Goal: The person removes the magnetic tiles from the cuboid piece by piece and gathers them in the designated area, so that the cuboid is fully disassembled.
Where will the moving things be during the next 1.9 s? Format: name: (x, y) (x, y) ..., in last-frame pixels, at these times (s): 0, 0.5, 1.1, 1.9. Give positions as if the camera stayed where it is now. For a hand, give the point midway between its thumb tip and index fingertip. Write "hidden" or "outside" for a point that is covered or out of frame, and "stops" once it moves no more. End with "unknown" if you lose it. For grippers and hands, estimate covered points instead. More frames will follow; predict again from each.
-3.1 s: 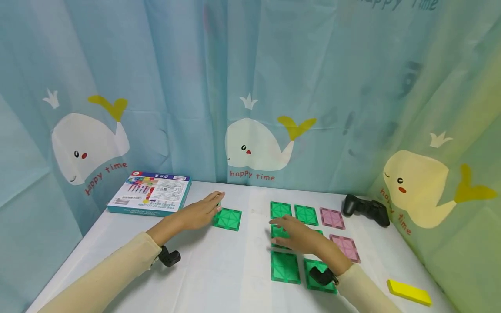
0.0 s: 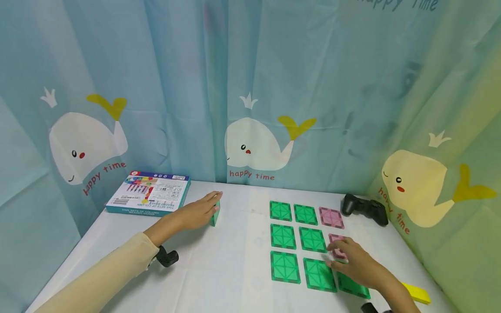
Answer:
right hand: (335, 258) (253, 221) (224, 211) (233, 215)

